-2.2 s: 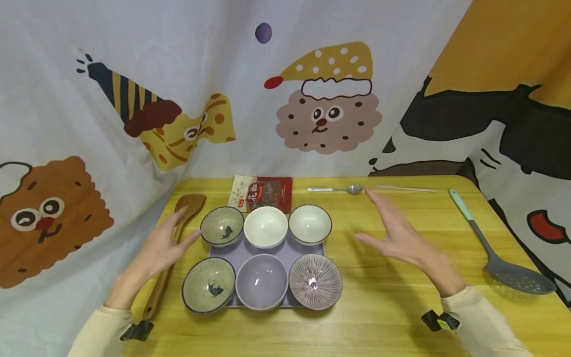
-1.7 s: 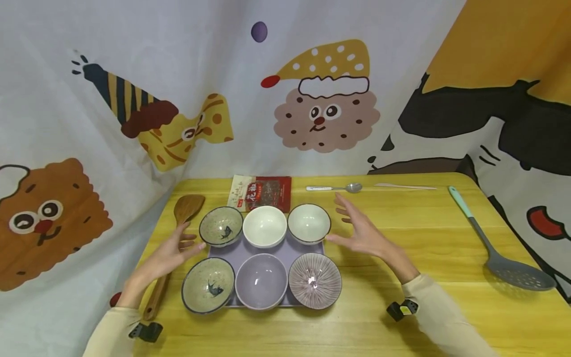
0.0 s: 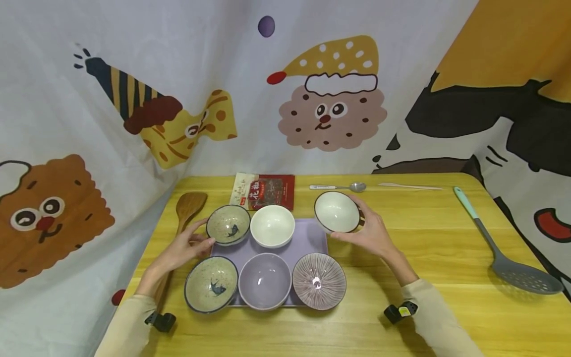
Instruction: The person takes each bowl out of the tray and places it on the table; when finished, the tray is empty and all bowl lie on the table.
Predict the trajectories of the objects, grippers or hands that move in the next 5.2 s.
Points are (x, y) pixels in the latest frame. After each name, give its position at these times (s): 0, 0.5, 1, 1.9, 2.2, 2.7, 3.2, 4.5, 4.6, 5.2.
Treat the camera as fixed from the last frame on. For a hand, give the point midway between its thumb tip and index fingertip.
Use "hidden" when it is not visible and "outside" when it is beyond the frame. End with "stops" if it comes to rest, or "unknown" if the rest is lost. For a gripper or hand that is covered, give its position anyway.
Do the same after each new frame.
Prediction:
white bowl with dark rim: (337, 213) (363, 216) (390, 220) (430, 212) (439, 206) (450, 200) (452, 197) stops
plain white bowl: (272, 227) (281, 228) (290, 229) stops
small olive bowl with fish motif: (228, 225) (236, 226) (246, 227) stops
left hand: (210, 230) (220, 230) (229, 229) (217, 238) stops
right hand: (341, 215) (370, 218) (397, 223) (437, 213) (448, 207) (459, 200) (461, 198) (457, 177) (452, 178) (419, 192)

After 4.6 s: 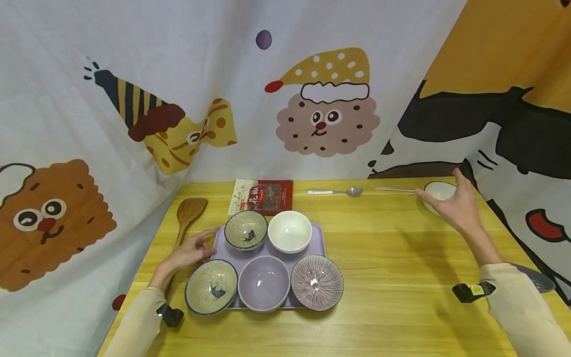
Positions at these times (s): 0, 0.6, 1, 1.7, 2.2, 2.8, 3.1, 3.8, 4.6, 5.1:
pink striped bowl: (318, 283) (318, 283) (318, 283) (318, 283) (317, 283) (318, 283) (321, 280) (348, 261) (404, 241) (438, 233)
right hand: (444, 180) (411, 193) (381, 220) (342, 265) (324, 280) (322, 284) (324, 281) (350, 262) (409, 243) (444, 236)

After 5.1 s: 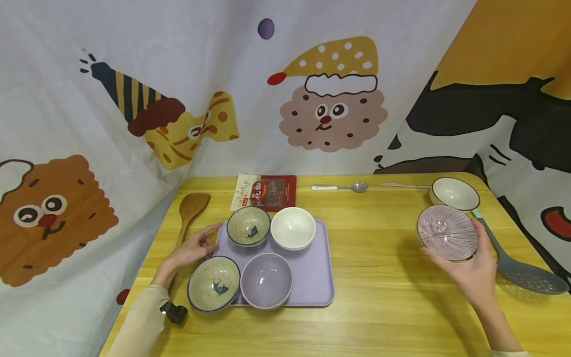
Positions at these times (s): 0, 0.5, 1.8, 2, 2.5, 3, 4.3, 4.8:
pink striped bowl: (447, 233) (472, 231) (477, 231) stops
right hand: (453, 236) (480, 235) (488, 237) (487, 230) (465, 207) (409, 199) (306, 228) (299, 230)

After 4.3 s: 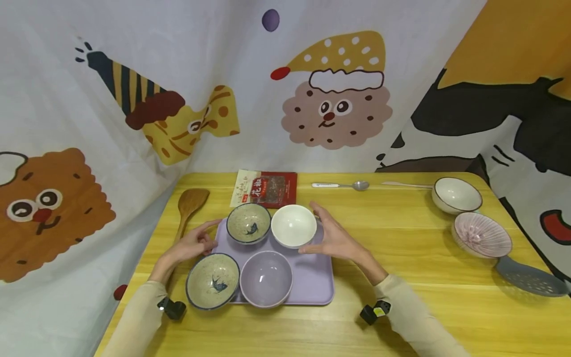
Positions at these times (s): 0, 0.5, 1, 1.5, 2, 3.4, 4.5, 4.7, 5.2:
plain white bowl: (294, 226) (293, 226) (294, 226) (308, 218) (335, 205) (403, 188) (409, 192) stops
right hand: (307, 227) (300, 228) (299, 227) (313, 220) (341, 207) (409, 188) (416, 193) (419, 188) (403, 182)

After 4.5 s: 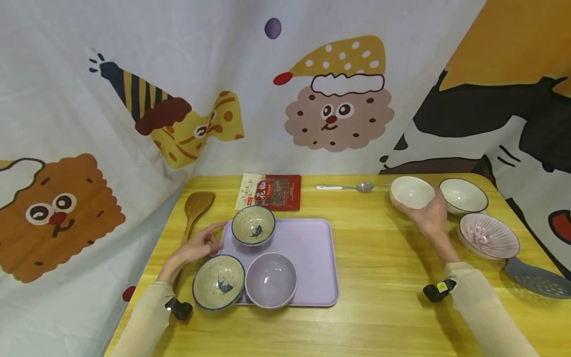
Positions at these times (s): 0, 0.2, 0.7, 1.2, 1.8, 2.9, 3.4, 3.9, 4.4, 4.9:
purple bowl: (271, 281) (271, 281) (271, 281) (271, 281) (271, 281) (271, 281) (271, 280) (276, 276) (292, 263) (313, 252)
right hand: (420, 194) (423, 189) (406, 183) (371, 195) (319, 224) (279, 281) (279, 281) (283, 277) (299, 264) (318, 255)

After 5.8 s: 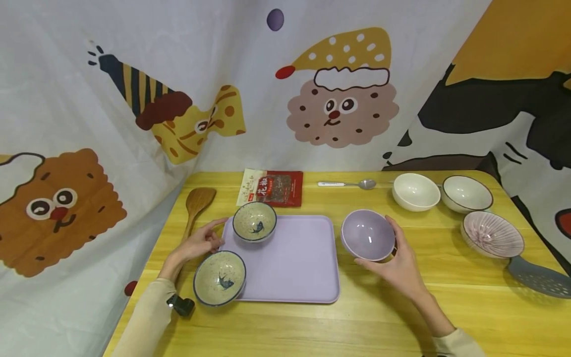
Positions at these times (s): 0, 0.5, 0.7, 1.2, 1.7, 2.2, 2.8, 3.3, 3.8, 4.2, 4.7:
purple bowl: (368, 236) (398, 233) (410, 233) (431, 235) (436, 236) stops
right hand: (375, 239) (405, 238) (417, 237) (438, 239) (444, 239) (446, 238) (445, 237) (460, 229) (440, 198) (396, 181) (329, 184)

